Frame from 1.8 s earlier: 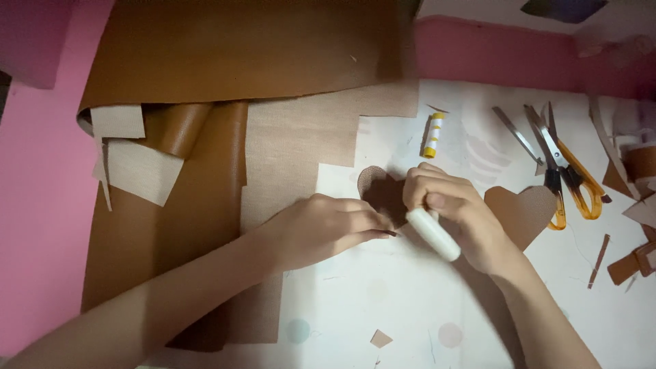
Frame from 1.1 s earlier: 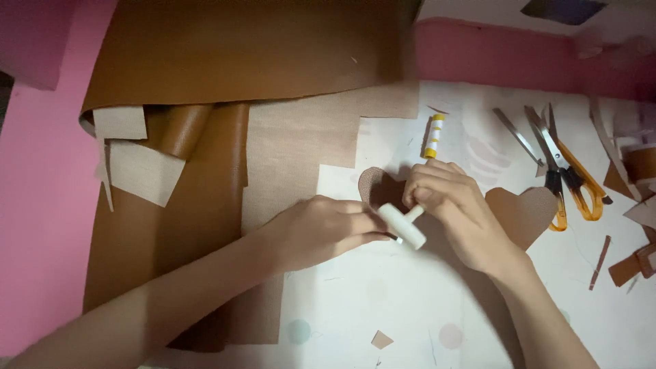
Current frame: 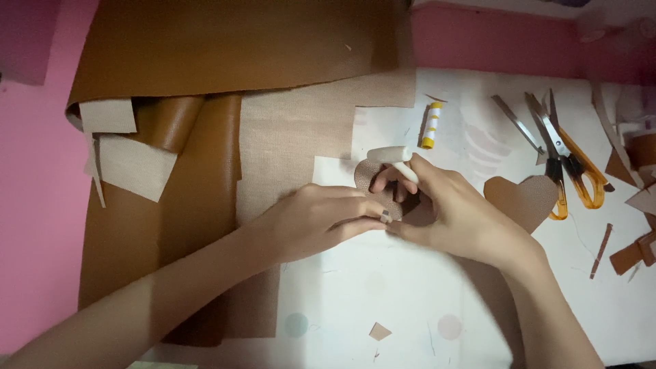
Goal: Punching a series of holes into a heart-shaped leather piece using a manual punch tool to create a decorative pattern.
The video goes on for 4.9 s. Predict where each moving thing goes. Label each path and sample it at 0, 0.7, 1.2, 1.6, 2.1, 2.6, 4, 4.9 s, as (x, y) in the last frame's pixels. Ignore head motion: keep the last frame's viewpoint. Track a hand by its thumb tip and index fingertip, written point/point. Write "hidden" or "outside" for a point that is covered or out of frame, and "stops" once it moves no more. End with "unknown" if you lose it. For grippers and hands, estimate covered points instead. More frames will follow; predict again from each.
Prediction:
small white mallet: (395, 158) (393, 160) (404, 185) (415, 220) (416, 212) (418, 222) (428, 219) (402, 217)
right hand: (392, 225)/(382, 192) (393, 227)/(403, 199) (436, 195)/(415, 199) (420, 187)/(438, 219) (415, 181)/(435, 213) (418, 184)/(442, 217) (415, 189)/(440, 220) (414, 188)/(426, 218)

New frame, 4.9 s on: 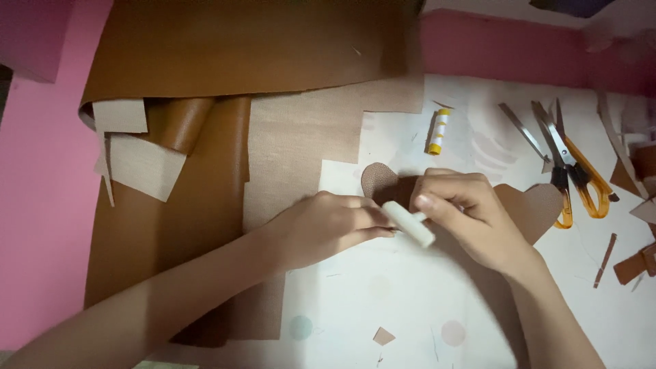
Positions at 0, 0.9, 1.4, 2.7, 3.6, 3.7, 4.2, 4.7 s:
small white mallet: (410, 222) (408, 225) (415, 226) (407, 171) (438, 130) (452, 126) (440, 131) (446, 131)
metal punch tool: (394, 230) (390, 228) (391, 227) (355, 155) (363, 158) (362, 158) (371, 169) (370, 175)
brown leather heart: (391, 191) (391, 191) (391, 191) (391, 202) (377, 209) stops
left hand: (384, 237)/(394, 224) (381, 229)/(388, 228) (382, 229)/(387, 228) (368, 170)/(359, 173) (364, 175)/(355, 183) (363, 174)/(359, 181) (369, 180)/(369, 187) (374, 185)/(374, 185)
right hand: (423, 194)/(434, 224) (418, 197)/(435, 231) (425, 197)/(438, 233) (391, 229)/(394, 185) (419, 193)/(420, 188) (421, 191)/(421, 174) (424, 182)/(437, 189) (431, 181)/(447, 187)

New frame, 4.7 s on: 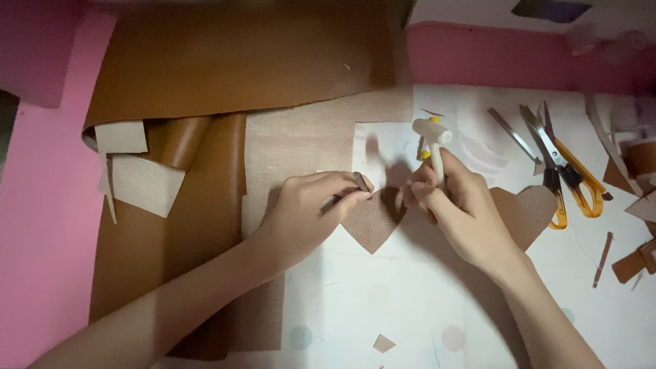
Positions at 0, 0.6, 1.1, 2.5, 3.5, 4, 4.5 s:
small white mallet: (433, 138) (433, 138) (407, 164) (402, 199) (427, 137) (423, 139) (420, 146)
metal punch tool: (362, 183) (362, 183) (374, 189) (374, 201) (382, 222) (386, 233) (384, 238)
left hand: (366, 193)/(366, 193) (365, 193)/(364, 191) (369, 197)/(368, 198) (359, 207)/(366, 199) (376, 215)/(381, 218) (383, 237)/(380, 240) (384, 239)/(383, 237)
right hand: (421, 187)/(437, 192) (423, 189)/(438, 192) (443, 166)/(421, 193) (427, 182)/(446, 218) (426, 161)/(389, 187) (421, 164)/(394, 185) (423, 166)/(389, 176)

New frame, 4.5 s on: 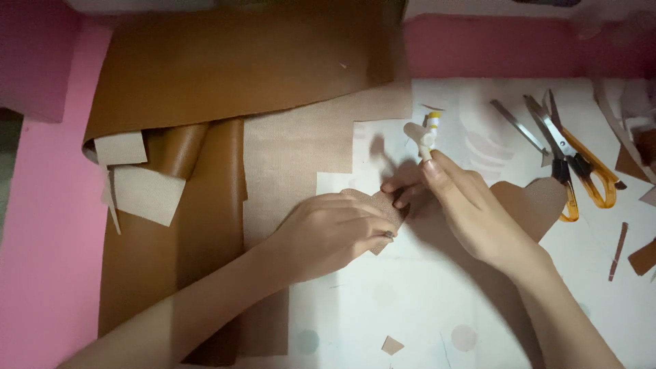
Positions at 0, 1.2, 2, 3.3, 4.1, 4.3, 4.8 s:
small white mallet: (422, 138) (408, 222) (395, 242) (413, 231) (417, 140) stops
metal punch tool: (388, 235) (392, 232) hidden (397, 238) (381, 212) (376, 208) (386, 203)
left hand: (389, 235)/(388, 234) (391, 239)/(395, 222) (382, 233)/(384, 234) (383, 239)/(392, 232) (382, 224)/(368, 236) (378, 223)/(371, 228) (378, 221)/(363, 236)
right hand: (426, 159)/(392, 171) (421, 184)/(443, 223) (413, 202)/(433, 229) (424, 191)/(443, 220) (411, 165)/(392, 202) (411, 166)/(392, 203) (413, 167)/(397, 200)

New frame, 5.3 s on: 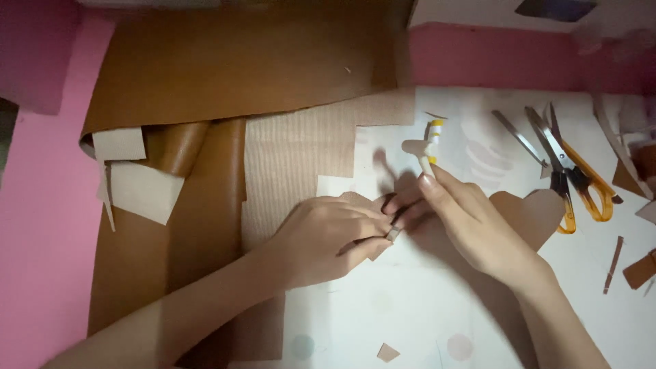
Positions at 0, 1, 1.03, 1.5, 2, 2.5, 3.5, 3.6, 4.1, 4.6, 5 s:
small white mallet: (421, 153) (416, 233) (416, 232) (417, 231) (433, 231) (459, 237) (442, 228) (465, 178) (388, 171) stops
metal punch tool: (393, 234) (393, 235) (393, 236) (394, 237) (400, 244) (398, 242) (395, 236) (394, 234) (389, 227) (378, 214) (393, 227)
left hand: (385, 238)/(374, 249) (388, 241)/(396, 230) (389, 242)/(396, 229) (391, 241)/(392, 239) (393, 246)/(396, 240) (392, 244)/(394, 237) (390, 242)/(393, 235) (389, 239)/(391, 235) (393, 235)/(386, 238) (374, 228)/(373, 231) (387, 235)/(386, 235)
right hand: (423, 172)/(393, 206) (419, 191)/(432, 225) (413, 193)/(419, 227) (423, 194)/(435, 228) (423, 187)/(438, 225) (425, 199)/(437, 226) (427, 191)/(432, 220) (438, 172)/(433, 214) (410, 176)/(404, 227) stops

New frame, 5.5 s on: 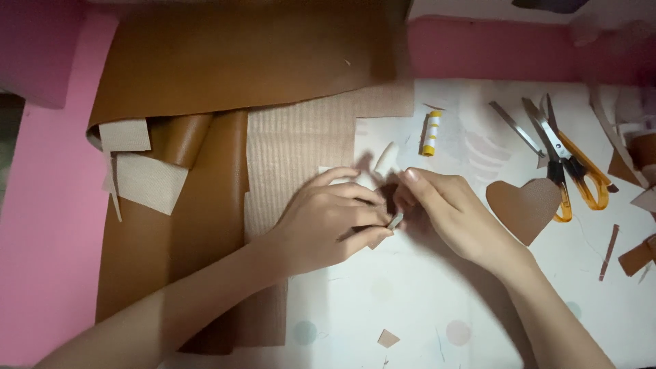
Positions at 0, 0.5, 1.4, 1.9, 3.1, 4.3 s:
small white mallet: (387, 163) (410, 206) (439, 212) (425, 200) (432, 210) (406, 162)
right hand: (412, 163)/(407, 215) (441, 179)/(435, 208) (459, 188)/(461, 215) (442, 174)/(441, 213) (437, 173)/(442, 217) (395, 200)/(387, 166)

